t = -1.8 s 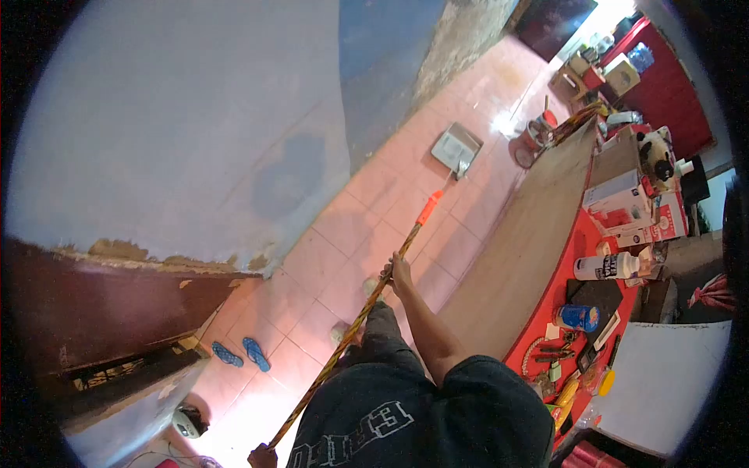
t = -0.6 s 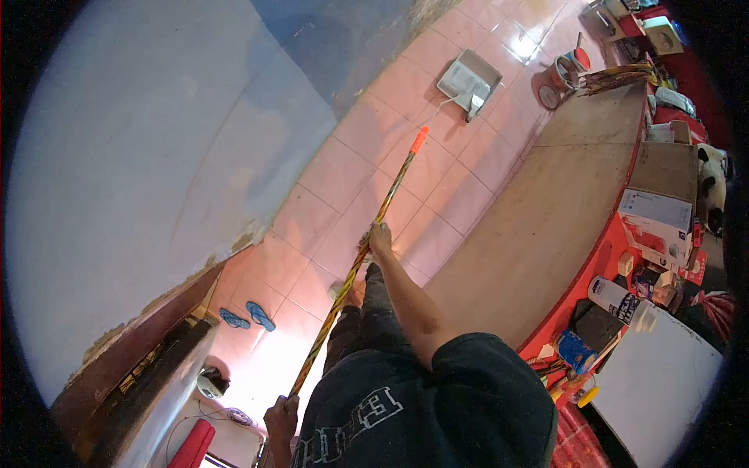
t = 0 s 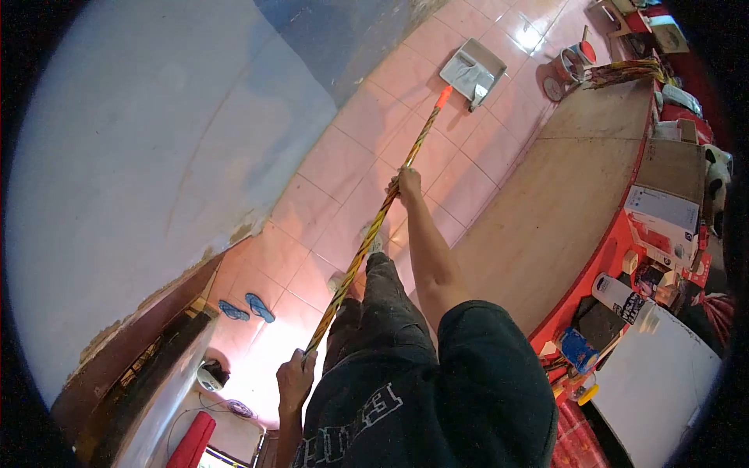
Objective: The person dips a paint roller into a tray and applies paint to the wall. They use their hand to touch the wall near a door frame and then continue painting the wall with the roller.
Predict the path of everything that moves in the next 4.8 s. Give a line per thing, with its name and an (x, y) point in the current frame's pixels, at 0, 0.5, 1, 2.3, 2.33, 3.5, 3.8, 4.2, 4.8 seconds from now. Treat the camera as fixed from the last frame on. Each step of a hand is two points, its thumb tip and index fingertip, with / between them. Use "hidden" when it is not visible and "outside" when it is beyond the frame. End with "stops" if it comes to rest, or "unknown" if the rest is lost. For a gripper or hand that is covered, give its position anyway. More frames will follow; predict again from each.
paint roller with orange handle on a striped extension pole: (438, 109) (430, 147) (448, 122) (448, 104) (448, 104) (448, 114) (448, 110) (438, 125) (432, 131)
left hand: (312, 356)/(304, 363) (305, 399)/(295, 408) (313, 376)/(302, 386) (329, 340)/(321, 349) (330, 340)/(322, 349) (317, 360)/(310, 368) (322, 350)/(315, 357) (310, 370)/(302, 379) (305, 380)/(299, 389)
right hand: (403, 166)/(399, 171) (390, 217)/(386, 221) (405, 187)/(400, 191) (411, 159)/(407, 167) (410, 160)/(407, 168) (404, 184)/(403, 192) (406, 176)/(405, 183) (392, 197)/(391, 205) (386, 207)/(384, 214)

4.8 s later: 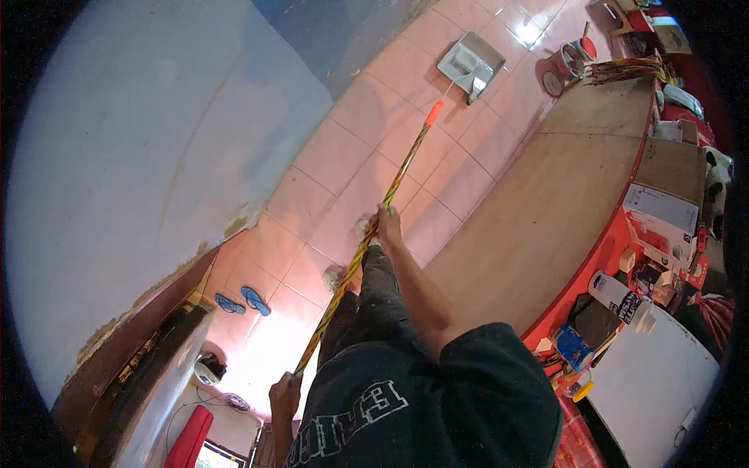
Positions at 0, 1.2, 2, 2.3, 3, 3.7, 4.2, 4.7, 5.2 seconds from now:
paint roller with orange handle on a striped extension pole: (428, 124) (468, 167) (176, 439) (147, 446) (78, 419) (56, 342) (33, 279) (30, 242) hidden
left hand: (300, 375)/(294, 384) (272, 361)/(261, 350) outside outside unknown
right hand: (381, 201)/(380, 208) (333, 364)/(311, 353) (256, 411)/(255, 398) (234, 417)/(237, 400) (182, 441)/(184, 425) (166, 392)/(176, 374) (129, 361)/(140, 337) (109, 326)/(121, 316) unknown

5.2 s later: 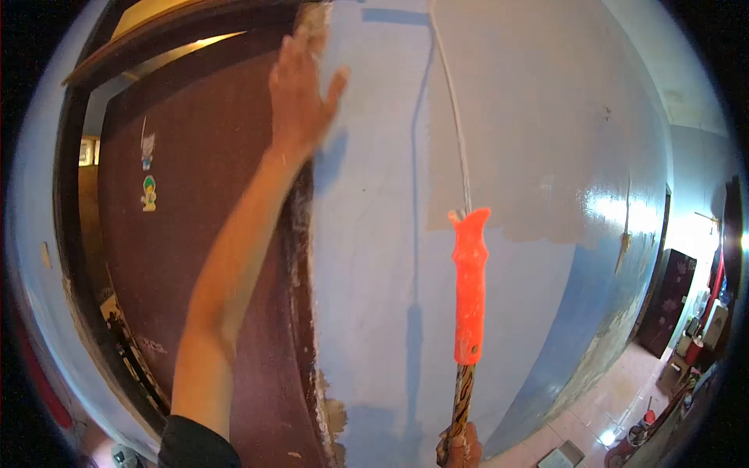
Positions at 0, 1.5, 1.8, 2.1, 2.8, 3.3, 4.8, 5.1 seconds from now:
paint roller with orange handle on a striped extension pole: (469, 310) (447, 331) (449, 345) (463, 342) (432, 274) (416, 249) (466, 179) (425, 124)
left hand: (344, 73)/(324, 34) outside outside outside outside outside outside outside
right hand: (455, 434)/(444, 436) outside outside outside (452, 462)/outside (429, 432)/(413, 447) (494, 392)/(472, 421) (474, 356)/(456, 396)

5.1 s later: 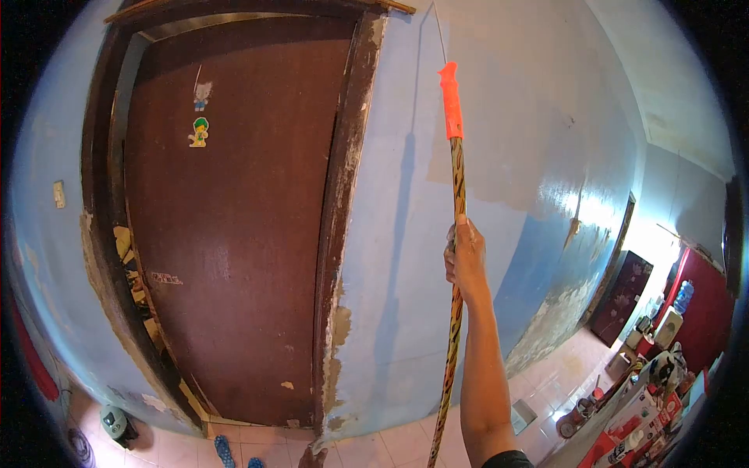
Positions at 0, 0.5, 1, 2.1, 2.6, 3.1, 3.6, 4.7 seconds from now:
paint roller with orange handle on a striped extension pole: (454, 129) (446, 123) (438, 167) (477, 94) (458, 226) (448, 243) (448, 237) (439, 258)
left hand: (322, 450)/(320, 440) (323, 451)/(314, 436) (313, 458)/(307, 446) (317, 459)/(307, 447) (323, 463)/(312, 452) outside/(324, 459) stops
right hand: (466, 216)/(457, 244) (455, 209)/(447, 235) (443, 259)/(432, 284) (492, 165)/(485, 194) (462, 306)/(453, 325) (448, 324)/(442, 340) (448, 322)/(440, 334) (439, 333)/(428, 347)

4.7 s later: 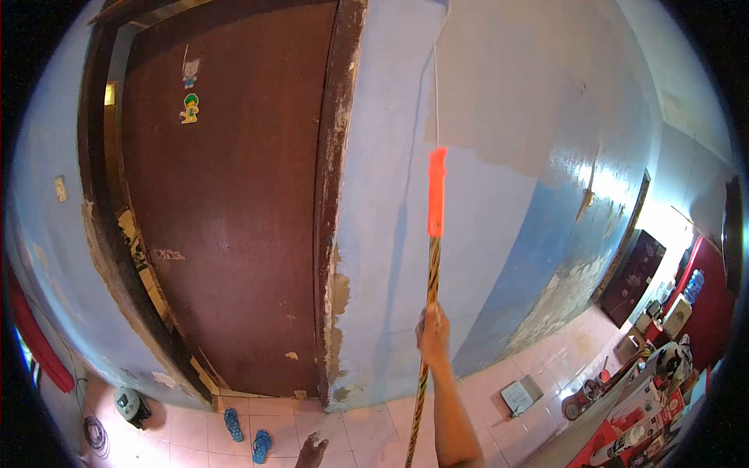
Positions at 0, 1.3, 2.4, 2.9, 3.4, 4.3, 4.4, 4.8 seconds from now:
paint roller with orange handle on a striped extension pole: (435, 222) (419, 242) (404, 244) (398, 237) (395, 305) (390, 310) (393, 278) (386, 312)
left hand: (327, 442)/(317, 431) (379, 371)/(369, 355) (363, 391)/(356, 377) (365, 396)/(358, 380) (356, 399)/(351, 385) (361, 396)/(357, 382) (359, 394)/(353, 378) (354, 396)/(350, 383)
right hand: (434, 304)/(424, 319) (418, 327)/(411, 337) (399, 332)/(397, 341) (394, 323)/(390, 331) (392, 373)/(390, 378) (385, 379)/(386, 382) (388, 356)/(389, 360) (381, 378)/(384, 377)

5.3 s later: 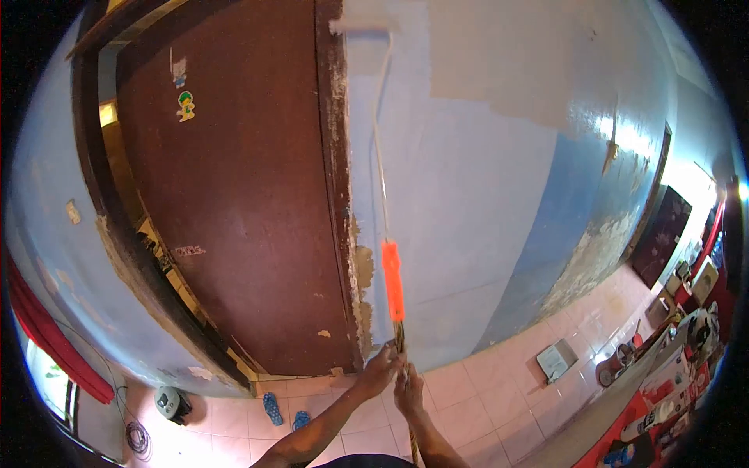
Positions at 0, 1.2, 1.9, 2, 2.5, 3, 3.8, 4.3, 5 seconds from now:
paint roller with orange handle on a striped extension pole: (396, 302) (379, 276) (415, 338) (410, 330) (406, 242) (417, 313) (427, 315) (435, 274) (442, 242)
left hand: (404, 362)/(400, 342) (380, 298)/(380, 294) (418, 361)/(412, 352) (415, 357)/(410, 351) (412, 263)/(406, 267) (422, 335)/(413, 332) (432, 336)/(424, 334) (443, 295)/(435, 297) (452, 265)/(445, 266)
right hand: (399, 369)/(401, 368) (389, 354)/(393, 350) (414, 390)/(408, 391) (411, 386)/(407, 388) (411, 312)/(405, 321) (421, 365)/(414, 375) (433, 367)/(427, 377) (441, 335)/(432, 349) (447, 307)/(442, 326)

